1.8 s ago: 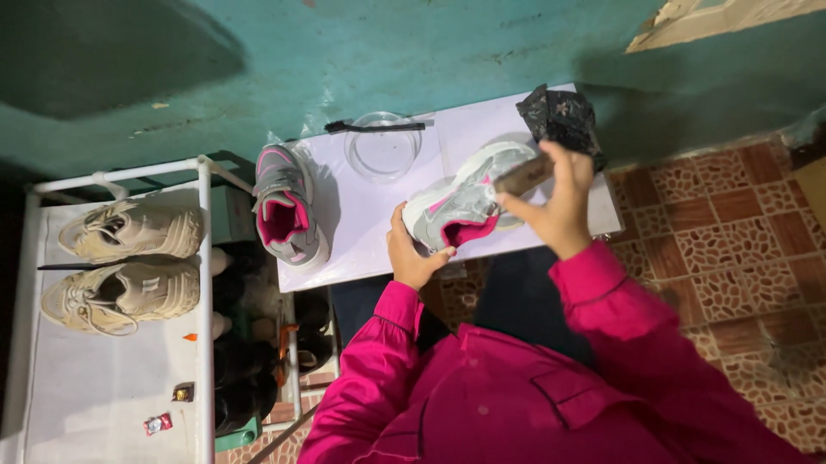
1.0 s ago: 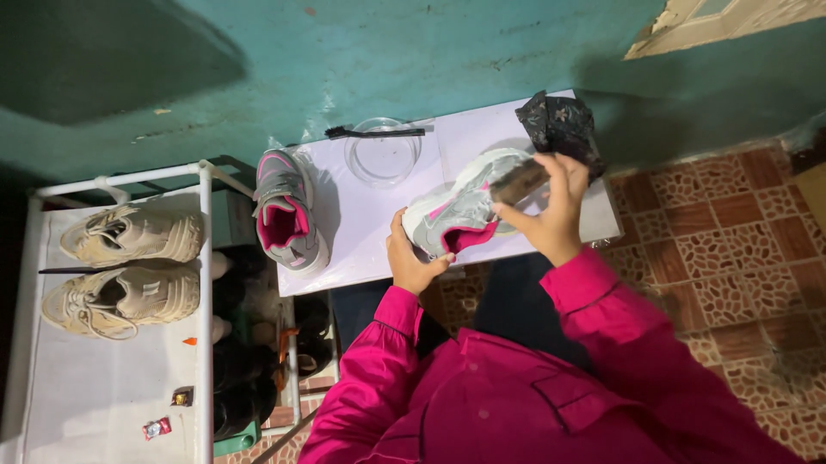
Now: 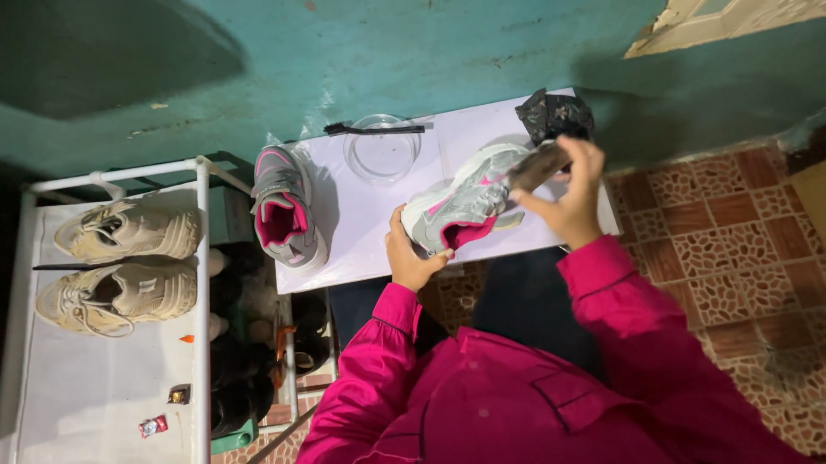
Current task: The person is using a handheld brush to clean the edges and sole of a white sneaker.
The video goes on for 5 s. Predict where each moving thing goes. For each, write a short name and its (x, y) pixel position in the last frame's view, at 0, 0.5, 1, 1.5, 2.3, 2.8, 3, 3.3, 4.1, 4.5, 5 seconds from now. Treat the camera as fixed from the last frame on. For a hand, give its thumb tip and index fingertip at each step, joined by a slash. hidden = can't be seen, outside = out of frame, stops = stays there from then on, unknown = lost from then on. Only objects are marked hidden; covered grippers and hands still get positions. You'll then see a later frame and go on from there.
brown wooden shoe brush: (537, 168) (565, 152) (564, 154) (544, 161) (531, 169) (525, 176) (530, 169) (529, 168) (543, 154) (530, 163) (530, 174)
left hand: (454, 255)/(404, 204) (454, 253)/(403, 205) (454, 254)/(404, 205) (448, 244)/(403, 200) (446, 242)/(404, 200) (446, 243)/(405, 200) (448, 243)/(405, 200) (448, 244)/(406, 200) (447, 240)/(407, 199) (448, 239)/(406, 198) (449, 247)/(405, 202)
right hand: (515, 198)/(559, 140) (538, 172)/(596, 123) (547, 159)/(592, 127) (514, 193)/(568, 138) (514, 198)/(550, 147) (511, 204)/(541, 152) (514, 197)/(552, 146) (511, 197)/(546, 145) (515, 179)/(571, 126) (512, 196)/(550, 137) (514, 203)/(550, 149)

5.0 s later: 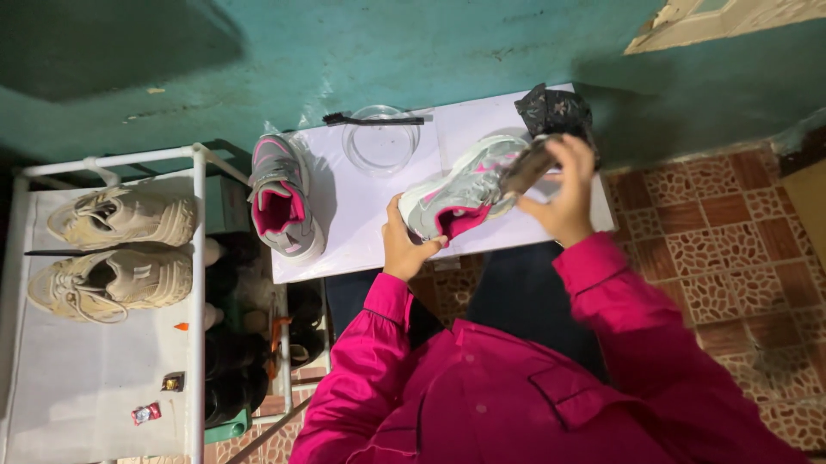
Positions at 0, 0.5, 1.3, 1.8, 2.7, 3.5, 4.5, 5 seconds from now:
brown wooden shoe brush: (529, 168) (575, 140) (518, 163) (506, 174) (492, 200) (523, 170) (504, 192) (538, 167)
left hand: (446, 240)/(403, 194) (438, 218)/(402, 193) (464, 209)/(453, 195) (461, 204)/(449, 196) (460, 203)/(448, 198) (459, 204)/(447, 200) stops
right hand: (512, 197)/(550, 143) (551, 158)/(613, 120) (497, 192)/(533, 127) (497, 205)/(514, 137) (490, 235)/(485, 172) (513, 203)/(542, 134) (496, 220)/(501, 171) (524, 194)/(558, 142)

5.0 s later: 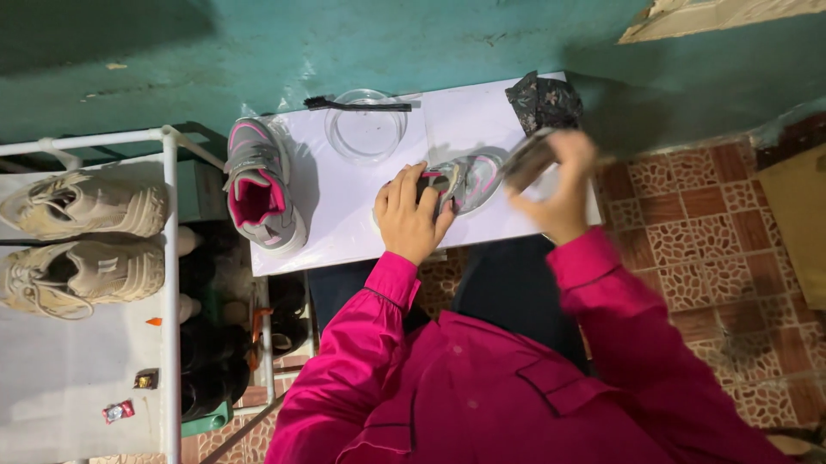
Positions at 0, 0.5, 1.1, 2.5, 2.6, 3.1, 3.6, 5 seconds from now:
brown wooden shoe brush: (529, 161) (532, 146) (515, 178) (499, 198) (501, 198) (491, 202) (484, 181) (505, 194)
right hand: (514, 188)/(550, 135) (526, 183)/(576, 107) (502, 211)/(536, 155) (487, 226)/(516, 181) (487, 223)/(517, 179) (477, 231)/(504, 184) (474, 213)/(492, 155) (497, 223)/(521, 174)

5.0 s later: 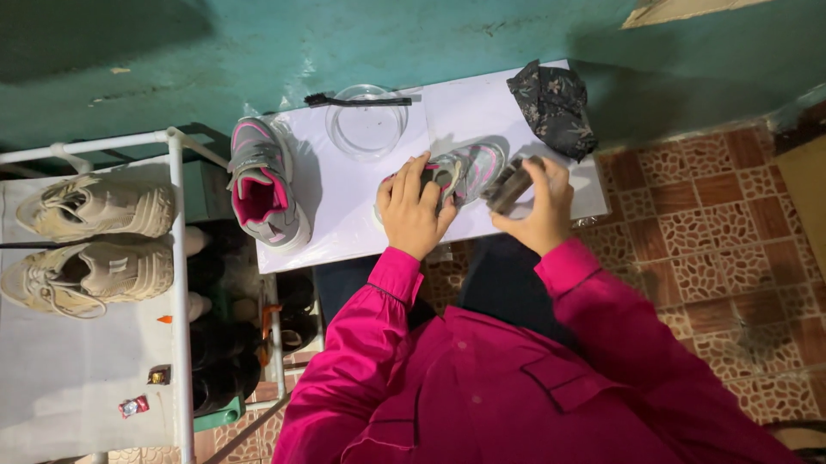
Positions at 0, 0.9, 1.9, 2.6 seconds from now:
brown wooden shoe brush: (508, 186) (510, 146) (489, 152) (509, 151)
right hand: (501, 216)/(523, 165) (491, 174)/(529, 112) (474, 180)/(495, 116) (489, 174)/(521, 121)

